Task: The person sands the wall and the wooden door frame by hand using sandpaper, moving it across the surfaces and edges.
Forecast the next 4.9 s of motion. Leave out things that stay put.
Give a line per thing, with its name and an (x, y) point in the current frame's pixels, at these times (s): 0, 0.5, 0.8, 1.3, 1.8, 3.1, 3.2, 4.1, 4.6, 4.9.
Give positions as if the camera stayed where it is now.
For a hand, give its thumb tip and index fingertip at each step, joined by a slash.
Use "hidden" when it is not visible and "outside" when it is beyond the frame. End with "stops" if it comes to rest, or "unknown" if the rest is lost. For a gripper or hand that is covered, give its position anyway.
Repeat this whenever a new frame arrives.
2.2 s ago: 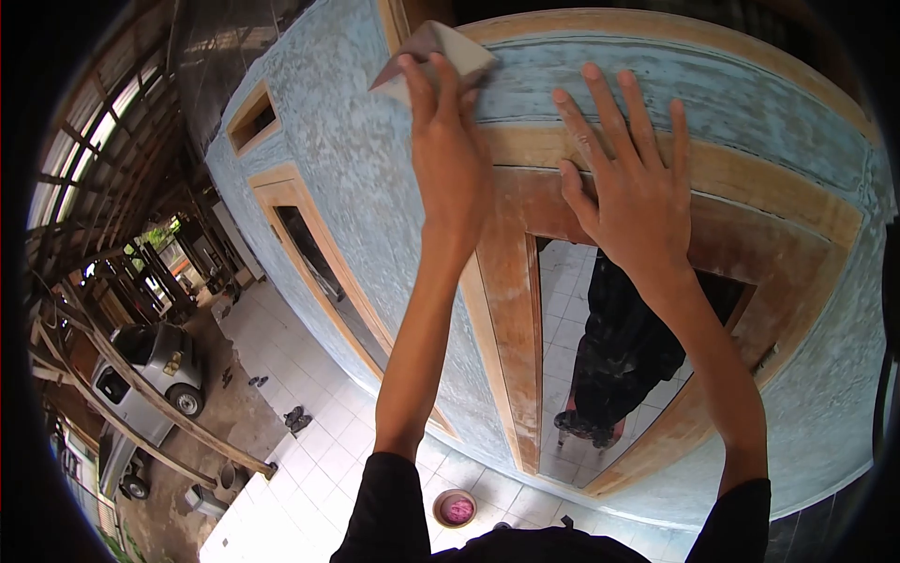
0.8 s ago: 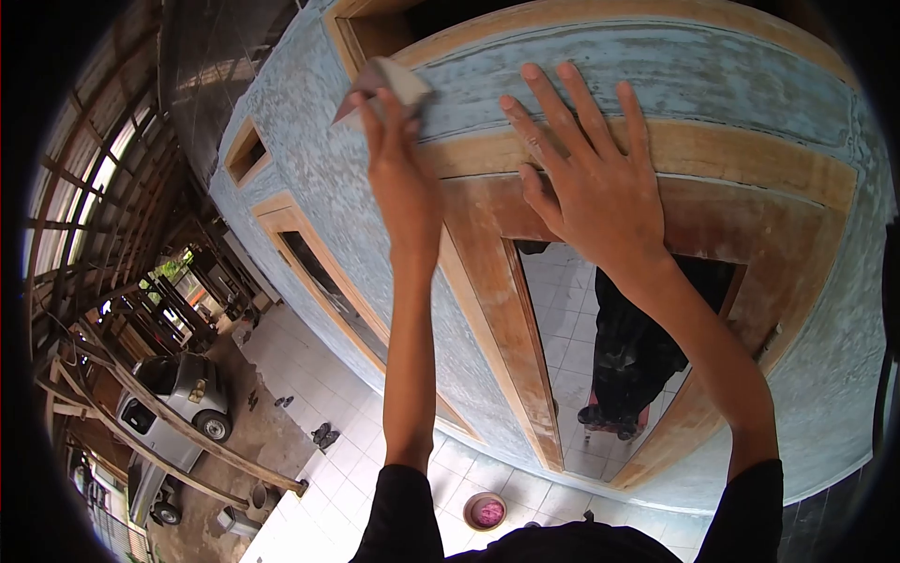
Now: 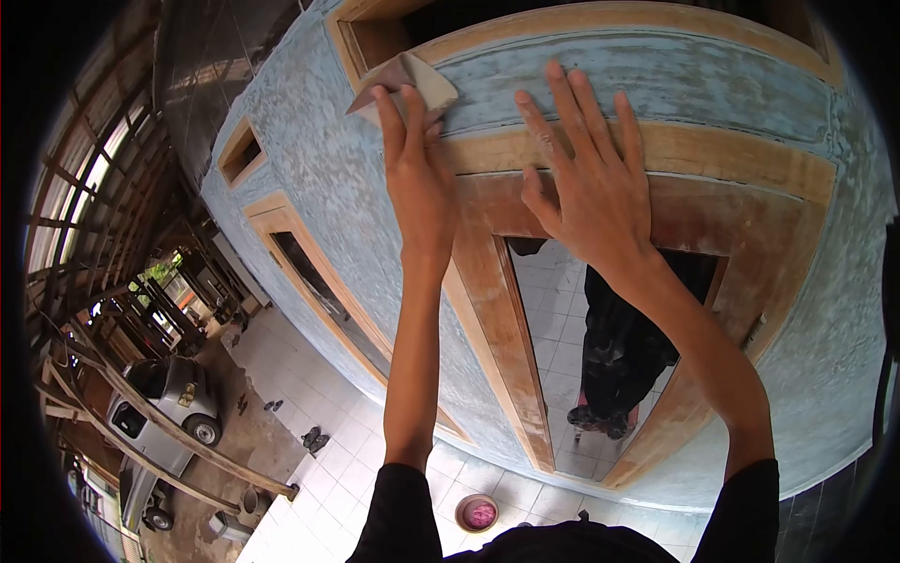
folded sheet of sandpaper: (405, 87) (422, 92) (377, 93) (416, 103) (442, 119) (368, 113) (384, 112) (577, 70) (624, 76) (626, 75)
left hand: (432, 132)/(423, 82) (450, 134)/(431, 84) (408, 133)/(389, 92) (441, 145)/(422, 97) (456, 158)/(455, 108) (400, 152)/(383, 109) (409, 155)/(387, 110) (445, 60)/(427, 25) (441, 58)/(431, 33) (442, 59)/(431, 34)
right hand: (532, 171)/(521, 94) (536, 172)/(536, 90) (538, 175)/(538, 94) (538, 173)/(535, 101) (538, 176)/(534, 107) (545, 176)/(532, 111) (543, 175)/(531, 108) (632, 126)/(573, 81) (625, 136)/(613, 81) (622, 139)/(614, 86)

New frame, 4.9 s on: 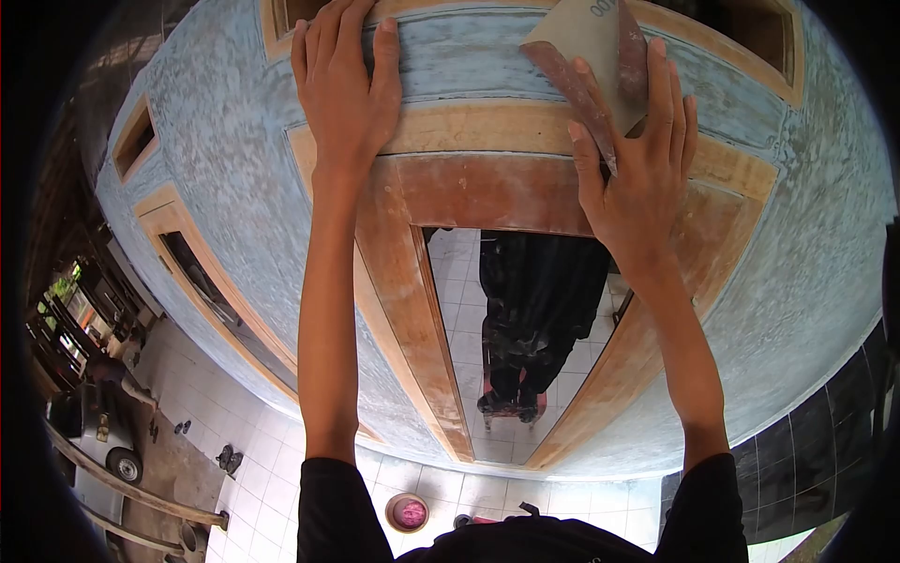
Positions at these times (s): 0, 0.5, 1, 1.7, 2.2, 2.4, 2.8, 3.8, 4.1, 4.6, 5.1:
folded sheet of sandpaper: (591, 61) (610, 61) (681, 67) (595, 47) (644, 44) (566, 52) (643, 71) (807, 153) (812, 152) (793, 149) (791, 147)
left hand: (383, 18)/outside (382, 21)/outside (390, 23)/outside (390, 27)/outside (393, 34)/outside stops
right hand: (574, 124)/(574, 69) (594, 131)/(591, 76) (651, 126)/(656, 78) (577, 120)/(573, 67) (607, 101)/(623, 51) (549, 125)/(548, 67) (620, 142)/(630, 85) (779, 176)/(802, 153) (785, 178)/(802, 150) (764, 181)/(778, 148) (757, 174)/(777, 144)

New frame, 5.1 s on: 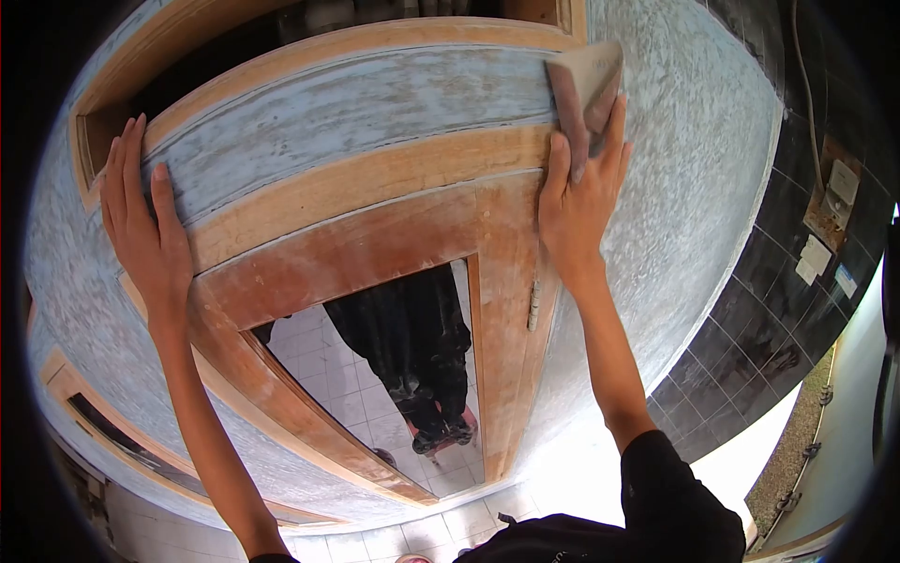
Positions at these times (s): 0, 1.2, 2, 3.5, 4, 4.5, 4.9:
folded sheet of sandpaper: (584, 94) (575, 99) (569, 93) (582, 71) (573, 93) stops
left hand: (158, 166)/(145, 118) (430, 56)/outside unknown
right hand: (551, 138)/(567, 98) (547, 148)/(562, 107) (546, 142)/(560, 103) (562, 110)/(576, 55) (552, 140)/(561, 96) (543, 151)/(563, 101) (548, 145)/(556, 104)

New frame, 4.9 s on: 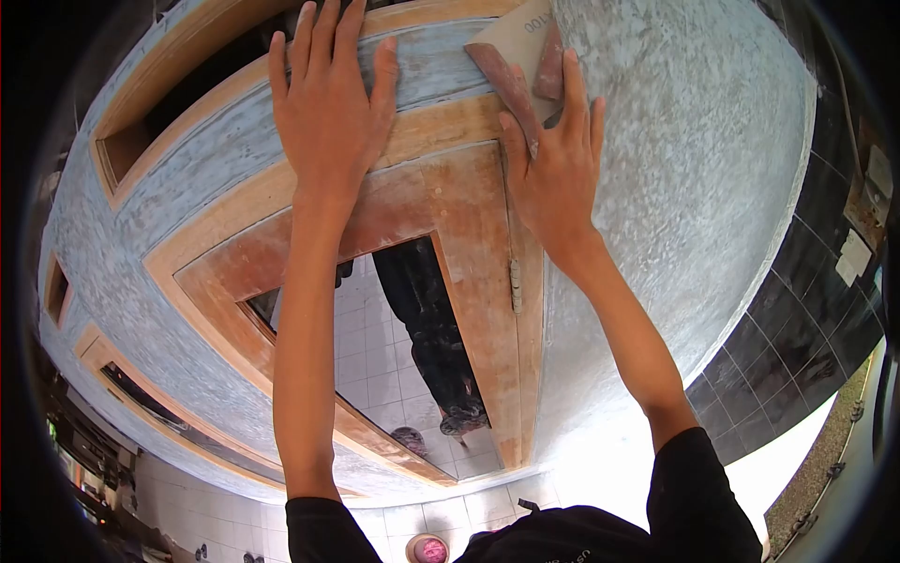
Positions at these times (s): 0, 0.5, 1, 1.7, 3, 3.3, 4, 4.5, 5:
folded sheet of sandpaper: (517, 61) (515, 48) (516, 29) (527, 22) (531, 39) (596, 70) (538, 67) (539, 25) (552, 0)
right hand: (502, 115)/(507, 70) (496, 101)/(506, 47) (506, 66)/(511, 6) (512, 75)/(516, 29) (511, 96)/(518, 42) (569, 121)/(578, 82) (522, 116)/(525, 65) (522, 74)/(530, 32) (546, 47)/(565, 6)

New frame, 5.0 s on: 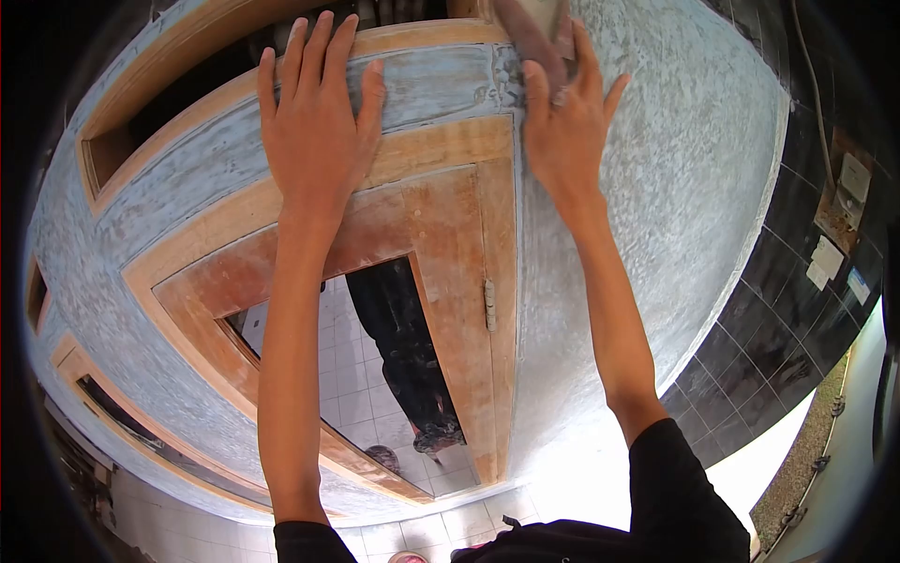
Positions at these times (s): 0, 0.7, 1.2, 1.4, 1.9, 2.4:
folded sheet of sandpaper: (536, 28) (518, 90) (519, 66) (515, 70) (570, 63) (526, 57)
right hand: (526, 74)/(548, 34) (500, 140)/(515, 104) (502, 118)/(516, 83) (497, 124)/(505, 75) (546, 103)/(570, 75) (504, 111)/(515, 68)

